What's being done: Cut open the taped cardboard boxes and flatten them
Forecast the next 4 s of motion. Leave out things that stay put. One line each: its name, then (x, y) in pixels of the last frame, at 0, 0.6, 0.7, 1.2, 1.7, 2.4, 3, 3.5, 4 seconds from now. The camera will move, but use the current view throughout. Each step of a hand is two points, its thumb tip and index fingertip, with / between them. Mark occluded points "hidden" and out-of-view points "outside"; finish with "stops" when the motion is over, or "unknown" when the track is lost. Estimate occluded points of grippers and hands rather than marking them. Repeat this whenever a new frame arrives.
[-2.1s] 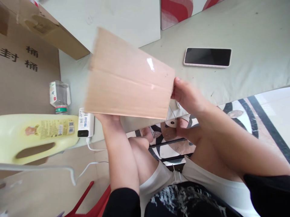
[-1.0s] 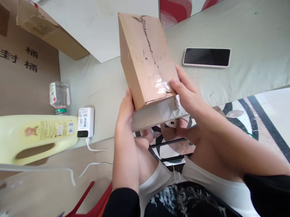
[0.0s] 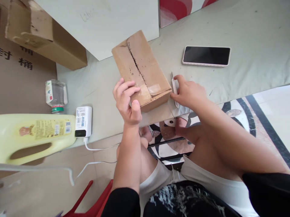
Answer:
white utility knife: (175, 90) (201, 69) (226, 49) (213, 88) (198, 91) (191, 97) (193, 93) (193, 95) (187, 100)
right hand: (173, 92)/(175, 80) (195, 75)/(195, 50) (200, 70)/(206, 50) (185, 87)/(168, 77) (165, 86)/(159, 86) (159, 93)/(155, 90) (161, 89)/(155, 90) (160, 88)/(155, 91) (157, 95)/(151, 94)

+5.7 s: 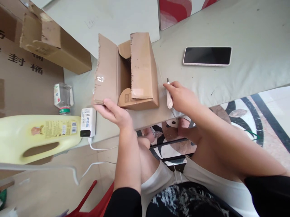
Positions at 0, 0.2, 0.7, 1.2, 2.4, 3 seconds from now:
small brown cardboard box: (131, 72) (127, 72) (123, 72) (127, 71) (139, 69) (139, 67)
white utility knife: (169, 95) (171, 94) (171, 94) (167, 94) (166, 105) (166, 105)
left hand: (102, 102)/(87, 93) (102, 102)/(83, 95) (102, 103)/(85, 100) (106, 101)/(91, 97) (117, 96)/(116, 90) (116, 95)/(112, 90)
right hand: (173, 98)/(163, 87) (176, 96)/(166, 86) (177, 96)/(167, 85) (171, 96)/(165, 88) (165, 95)/(161, 89) (164, 96)/(163, 93)

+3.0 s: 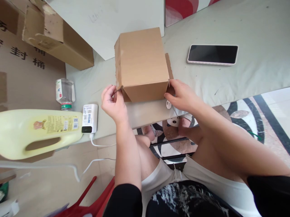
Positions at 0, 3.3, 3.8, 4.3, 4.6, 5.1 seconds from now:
small brown cardboard box: (142, 64) (152, 67) (150, 79) (139, 84) (138, 89) (143, 73)
left hand: (118, 92)/(114, 86) (105, 91)/(113, 87) unknown
right hand: (167, 94)/(166, 91) (186, 66)/(175, 67) (194, 64)/(179, 66) (185, 64)/(184, 77) (185, 68)/(184, 69) (182, 70)/(185, 70)

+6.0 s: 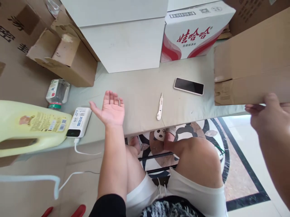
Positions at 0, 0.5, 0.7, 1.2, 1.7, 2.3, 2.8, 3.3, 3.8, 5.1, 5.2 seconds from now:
small brown cardboard box: (256, 66) (223, 24) (223, 24) (223, 24) (223, 24) (223, 24) hidden hidden hidden hidden hidden
brown cardboard box with torn tape patches: (66, 59) (66, 59) (66, 59) (66, 59) (64, 63) (116, 105) (130, 101) (137, 107) (138, 107) (140, 81) (142, 80)
left hand: (84, 103)/(107, 93) (89, 97)/(112, 88) (87, 97)/(110, 88) (75, 103)/(94, 95) (72, 104)/(85, 103) (60, 115)/(67, 107) unknown
right hand: (261, 98)/(266, 95) (244, 44)/(247, 39) (227, 66)/(227, 62) (173, 78)/(170, 75) (68, 78)/(61, 77) (136, 111)/(125, 113) (154, 103)/(157, 89) (163, 109)/(154, 103) (155, 112)/(154, 105) (154, 113)/(151, 94) (155, 112)/(152, 94)

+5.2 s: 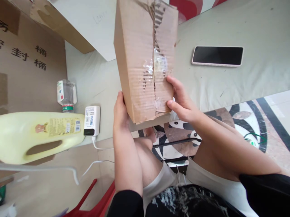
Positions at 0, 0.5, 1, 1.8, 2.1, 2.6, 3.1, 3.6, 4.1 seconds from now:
white utility knife: (172, 109) (172, 109) (172, 109) (173, 97) (193, 78) (217, 80) (195, 108) (192, 107) (196, 111)
brown cardboard box with torn tape patches: (146, 60) (148, 73) (137, 83) (137, 84) (144, 82) stops
left hand: (121, 89)/(131, 93) (139, 98)/(137, 101) (124, 95)/(127, 87) (121, 94)/(128, 87) (135, 97)/(134, 85) (144, 105)/(132, 82) (142, 106)/(133, 83) stops
right hand: (168, 103)/(161, 78) (171, 98)/(163, 84) (158, 109)/(152, 94) (172, 98)/(169, 85) (194, 81)/(188, 71) (210, 70)/(197, 68) (172, 106)/(164, 100) (168, 105)/(165, 94) (173, 107)/(162, 102)

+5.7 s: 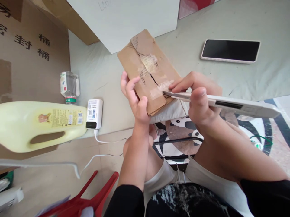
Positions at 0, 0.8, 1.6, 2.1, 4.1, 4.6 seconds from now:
white utility knife: (220, 103) (177, 82) hidden hidden hidden hidden
brown cardboard box with torn tape patches: (149, 72) (130, 67) (152, 65) (153, 63) hidden (136, 76)
left hand: (147, 102)/(140, 80) (106, 94)/(110, 79) (127, 87)/(119, 87) (115, 87)/(121, 87) unknown
right hand: (196, 93)/(173, 97) (180, 89)/(179, 83) (183, 86)/(175, 74) (183, 82)/(180, 60) unknown

